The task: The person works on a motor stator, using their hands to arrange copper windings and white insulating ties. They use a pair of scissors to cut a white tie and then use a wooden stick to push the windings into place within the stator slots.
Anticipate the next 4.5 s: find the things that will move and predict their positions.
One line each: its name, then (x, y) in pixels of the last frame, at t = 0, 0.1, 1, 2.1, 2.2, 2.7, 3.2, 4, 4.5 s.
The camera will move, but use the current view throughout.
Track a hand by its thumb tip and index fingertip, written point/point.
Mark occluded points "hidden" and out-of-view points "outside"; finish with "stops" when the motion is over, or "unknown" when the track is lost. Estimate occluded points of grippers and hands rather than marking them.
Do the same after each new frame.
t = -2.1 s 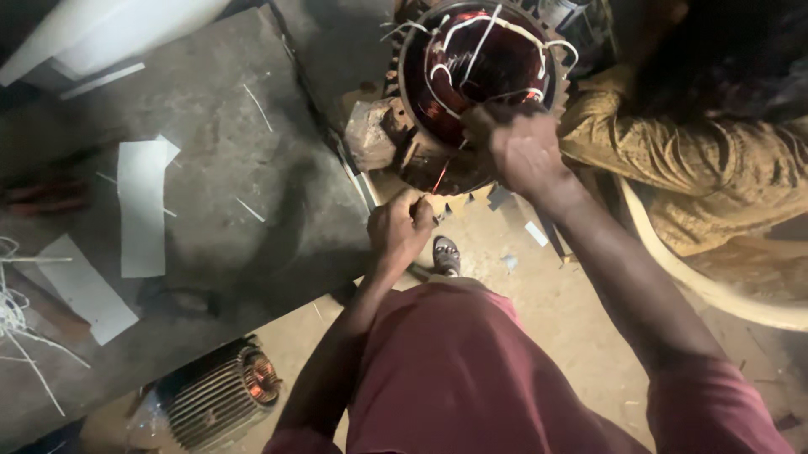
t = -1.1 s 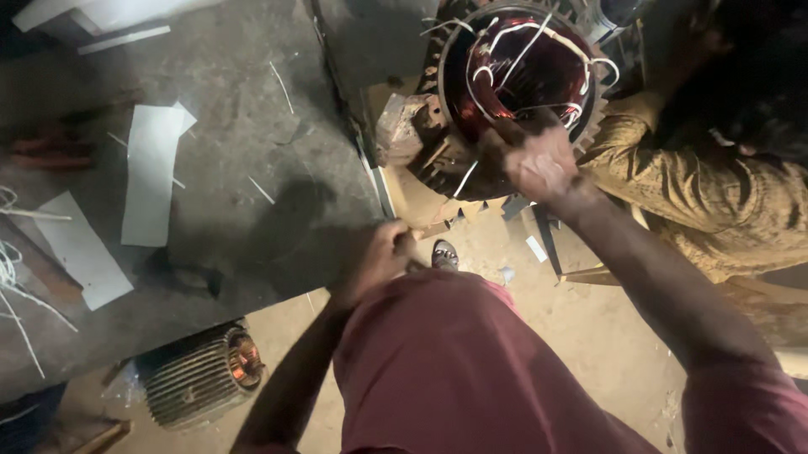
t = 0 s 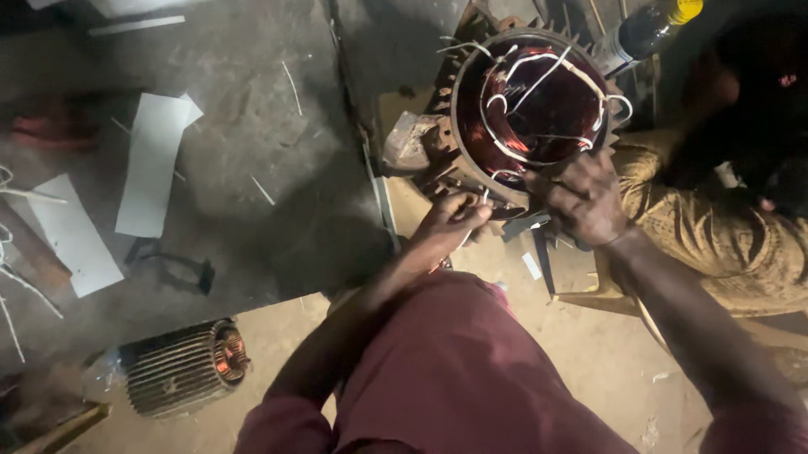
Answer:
white sleeved lead wire: (480, 209) (479, 201) (459, 223) (465, 213) stops
white sleeved lead wire: (470, 45) (470, 45) (470, 45) (470, 45) (469, 58) (449, 46) (421, 57) (408, 59) (414, 103)
left hand: (489, 208)/(489, 206) (481, 208)/(487, 210) (461, 208)/(469, 216) (411, 89)/(416, 64) (428, 78)/(448, 53) (417, 58)/(416, 58) (342, 69)/(356, 60) (308, 102)/(322, 107) (331, 169)/(327, 186)
right hand: (542, 205)/(534, 188) (542, 209)/(535, 191) (520, 192)/(534, 155) (556, 198)/(587, 169) (547, 185)/(577, 159) (529, 189)/(552, 171) (535, 177)/(561, 166) (567, 163)/(590, 158) (561, 162)/(574, 164)

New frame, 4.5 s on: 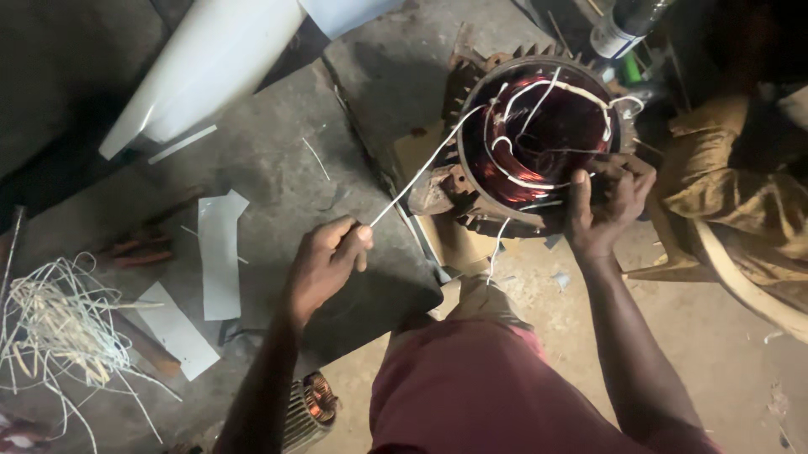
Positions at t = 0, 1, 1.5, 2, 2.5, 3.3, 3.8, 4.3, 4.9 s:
white sleeved lead wire: (496, 246) (496, 246) (496, 246) (496, 246) (496, 246) (496, 246) (530, 252) stops
white sleeved lead wire: (423, 168) (465, 207) (460, 179) (451, 156) (430, 137) (421, 132) (424, 127) (432, 141) (431, 141)
left hand: (367, 235)/(367, 249) (448, 313)/(452, 336) (470, 263)/(467, 241) (461, 246)/(471, 239) (445, 204)/(488, 197) (458, 194)/(476, 185) (474, 197)/(487, 187) (487, 196)/(496, 180) (481, 195)/(490, 186)
right hand: (581, 170)/(595, 167) (457, 259)/(442, 245) (497, 299)/(485, 288) (515, 275)/(510, 260) (517, 256)/(523, 243) (476, 273)/(477, 246) (466, 280)/(506, 241) (467, 272)/(500, 235) (478, 266)/(499, 235)

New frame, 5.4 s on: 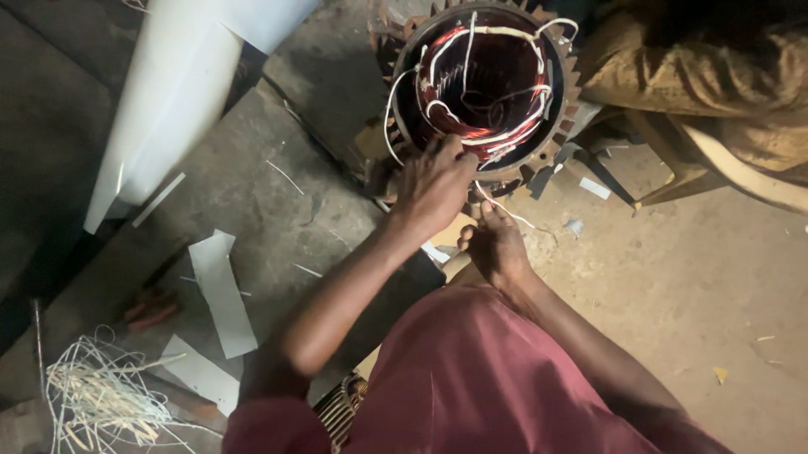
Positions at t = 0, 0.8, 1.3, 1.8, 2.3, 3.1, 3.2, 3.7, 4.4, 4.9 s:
white sleeved lead wire: (499, 206) (483, 206) (479, 213) (479, 213) (479, 213) (479, 213) (479, 213) (486, 222) (487, 207) (484, 221)
white sleeved lead wire: (386, 129) (390, 122) (390, 117) (391, 96) (396, 95) (430, 139) (434, 142) stops
left hand: (457, 166)/(458, 168) (460, 165)/(485, 149) (452, 166)/(499, 137) (451, 176)/(452, 156) (440, 141)/(443, 135) (408, 110)/(406, 95) (408, 94)/(405, 93) (419, 89)/(407, 88) (482, 194)/(478, 213) (492, 190)/(497, 198)
right hand: (486, 201)/(478, 200) (495, 228)/(502, 205) (502, 207)/(491, 204) (485, 194)/(473, 197) (495, 218)/(492, 210) (567, 228)/(560, 220) (535, 215)/(531, 205) (489, 190)/(484, 202) (504, 234)/(499, 218) (511, 237)/(498, 224)

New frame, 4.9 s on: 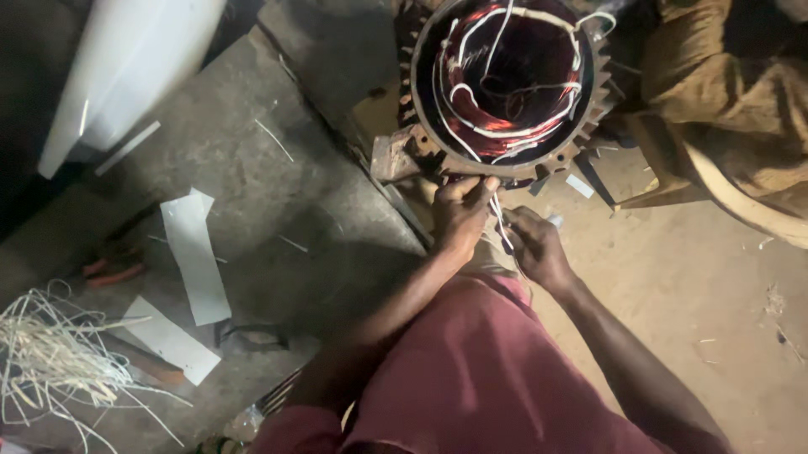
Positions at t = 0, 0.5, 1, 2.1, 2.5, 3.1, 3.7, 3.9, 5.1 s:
white sleeved lead wire: (501, 223) (501, 233) (493, 209) (477, 185) hidden hidden hidden hidden (485, 192)
white sleeved lead wire: (601, 15) (601, 15) (601, 15) (601, 15) (593, 23) (712, 24) (720, 127) (723, 100) (645, 147)
left hand: (495, 183)/(498, 191) (498, 179)/(500, 191) (504, 176)/(504, 190) (472, 212)/(461, 207) (477, 231)/(448, 218) (609, 50)/(607, 58) (589, 47)/(585, 57) (593, 43)/(584, 50) (541, 219)/(535, 214)
right hand: (506, 233)/(495, 218) (578, 224)/(575, 213) (518, 236)/(513, 215) (612, 120)/(603, 111) (580, 66)/(581, 48) (670, 101)/(679, 78) (749, 234)/(714, 259) (795, 185)/(746, 200) (579, 229)/(583, 233)

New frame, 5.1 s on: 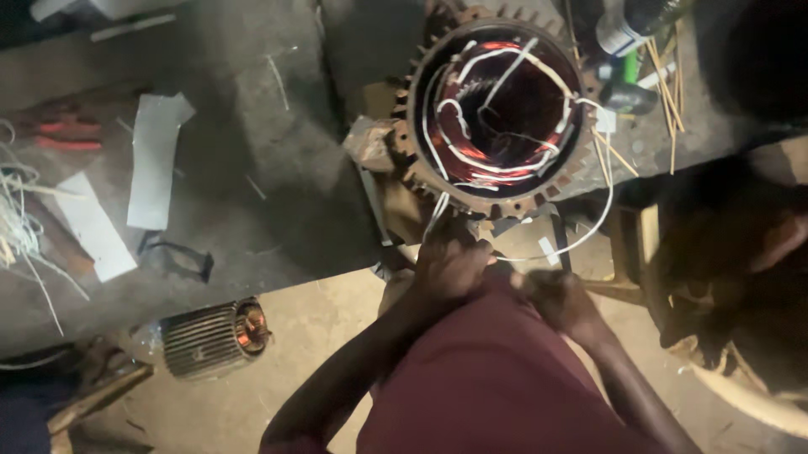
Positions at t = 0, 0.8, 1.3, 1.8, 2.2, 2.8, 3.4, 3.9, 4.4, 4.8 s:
white sleeved lead wire: (436, 214) (436, 214) (441, 205) (408, 226) stops
white sleeved lead wire: (590, 232) (602, 195) (604, 171) (597, 170) (595, 165) (594, 169) (601, 177) (595, 171) (606, 167) (607, 170)
left hand: (488, 262)/(486, 255) (485, 254)/(467, 259) (455, 222)/(450, 224) (440, 215)/(433, 190) (449, 207)/(444, 188) (454, 206)/(454, 193) (456, 215)/(455, 201) (452, 214)/(455, 205) (447, 201)/(449, 196) (451, 239)/(428, 215)
right hand: (515, 285)/(518, 290) (525, 259)/(506, 246) (522, 209)/(523, 200) (501, 198)/(495, 181) (498, 192)/(490, 171) (497, 187)/(494, 176) (496, 194)/(488, 174) (482, 197)/(476, 182) (520, 221)/(505, 189) (516, 210)/(484, 178)

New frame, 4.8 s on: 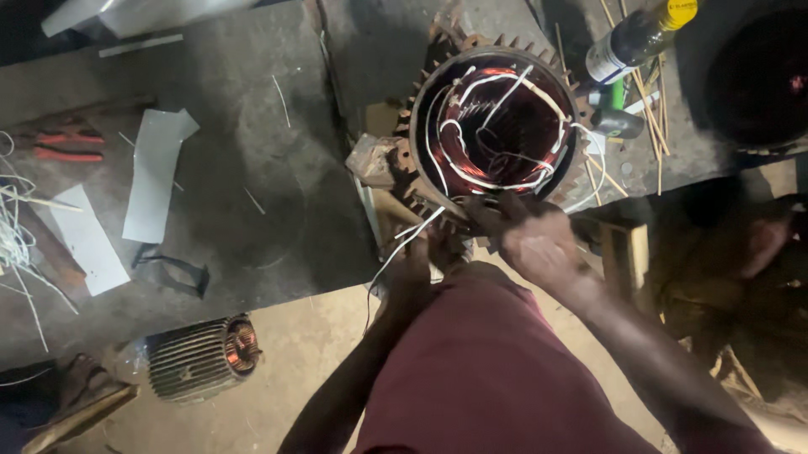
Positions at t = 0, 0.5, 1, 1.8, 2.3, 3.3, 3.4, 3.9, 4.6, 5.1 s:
white sleeved lead wire: (597, 189) (586, 185) (533, 215) (562, 204) (553, 200) (544, 188) (547, 190) (565, 182) (569, 155) (558, 156)
left hand: (448, 255)/(425, 231) (428, 279)/(407, 261) (414, 266)/(413, 254) (431, 245)/(436, 235) (402, 252)/(405, 244) (394, 263)/(399, 256) (400, 261)/(401, 254) (394, 264)/(395, 259) (374, 291)/(372, 286) (430, 238)/(415, 214)
right hand: (511, 227)/(480, 196) (509, 225)/(488, 191) (553, 227)/(543, 218) (565, 215)/(585, 184) (563, 131)/(576, 117) (594, 116)/(580, 126) (592, 127)/(576, 135) (562, 194)/(581, 149) (583, 158)/(574, 120) (570, 154)/(557, 124)

